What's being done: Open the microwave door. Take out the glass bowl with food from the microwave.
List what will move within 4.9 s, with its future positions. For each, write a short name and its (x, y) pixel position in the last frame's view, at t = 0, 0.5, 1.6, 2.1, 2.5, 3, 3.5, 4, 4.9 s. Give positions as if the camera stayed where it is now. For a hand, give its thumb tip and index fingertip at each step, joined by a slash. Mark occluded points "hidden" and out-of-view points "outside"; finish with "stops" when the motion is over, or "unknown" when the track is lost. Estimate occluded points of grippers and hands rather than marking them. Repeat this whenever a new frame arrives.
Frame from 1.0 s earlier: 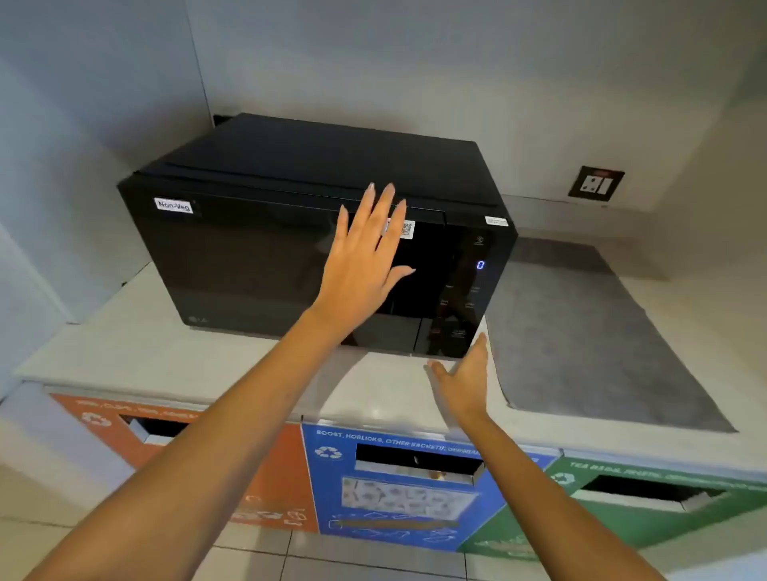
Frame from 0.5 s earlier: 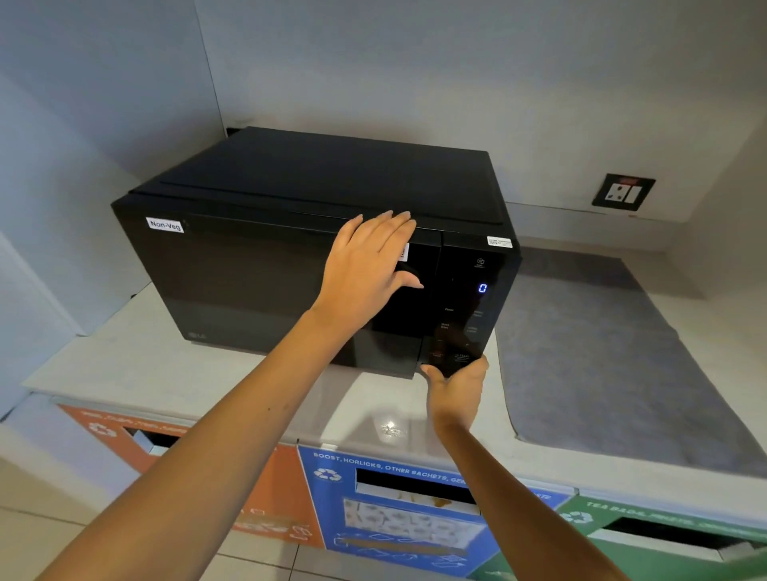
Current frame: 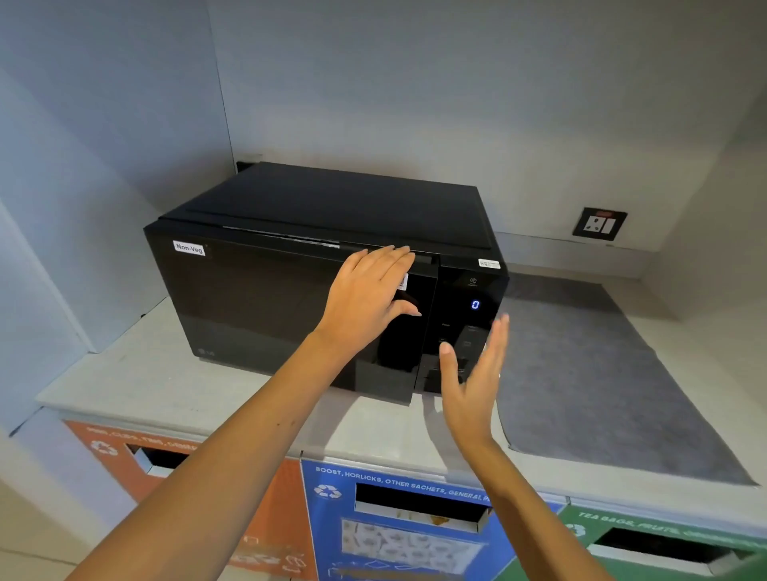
black microwave door: (294, 311) (240, 372) (48, 433) (98, 356) stops
glass bowl with yellow food: hidden hidden (315, 283) (315, 283) (315, 283) (316, 287) (317, 290) (308, 297) (484, 308)
left hand: (417, 309)/(405, 257) (314, 369)/(330, 317) outside (206, 338)/(191, 287) (290, 289)/(264, 261) (316, 293)/(310, 274) (313, 299)/(308, 284) (305, 317)/(296, 288) (483, 338)/(464, 287)
right hand: (443, 343)/(499, 316) (349, 400)/(349, 366) (46, 386)/outside (256, 334)/(259, 275) (318, 308)/(357, 268) (313, 294)/(354, 262) (313, 305)/(335, 281) (301, 322)/(337, 283) (489, 355)/(531, 297)

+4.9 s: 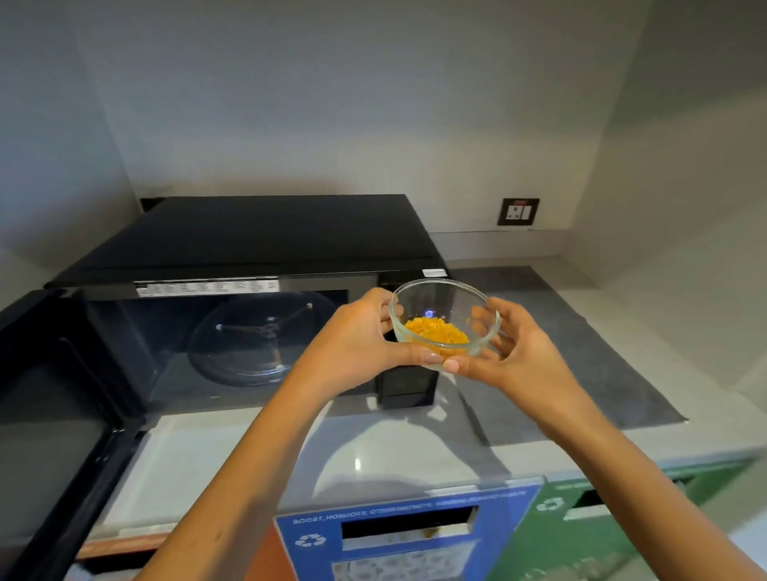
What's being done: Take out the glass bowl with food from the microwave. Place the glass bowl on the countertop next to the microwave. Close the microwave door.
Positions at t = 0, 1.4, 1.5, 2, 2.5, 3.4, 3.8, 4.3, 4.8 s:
black microwave door: (38, 429) (38, 429) (38, 429) (38, 429) outside (203, 464) (237, 383) (245, 354) (245, 351)
glass bowl with yellow food: (441, 322) (553, 360) (557, 360) (552, 363) (547, 367) stops
left hand: (446, 354)/(417, 303) (559, 380)/(523, 343) (558, 373)/(522, 338) (502, 332)/(498, 315) (5, 459)/outside (112, 579)/(118, 430) (309, 373)/(276, 315) (307, 310)/(296, 269) (306, 300)/(300, 259)
right hand: (455, 369)/(483, 302) (560, 386)/(567, 351) (562, 382)/(579, 344) (523, 347)/(540, 309) (161, 414)/(158, 384) (128, 404)/(87, 394) (316, 351)/(310, 326) (369, 305)/(349, 274) (374, 316)/(353, 265)

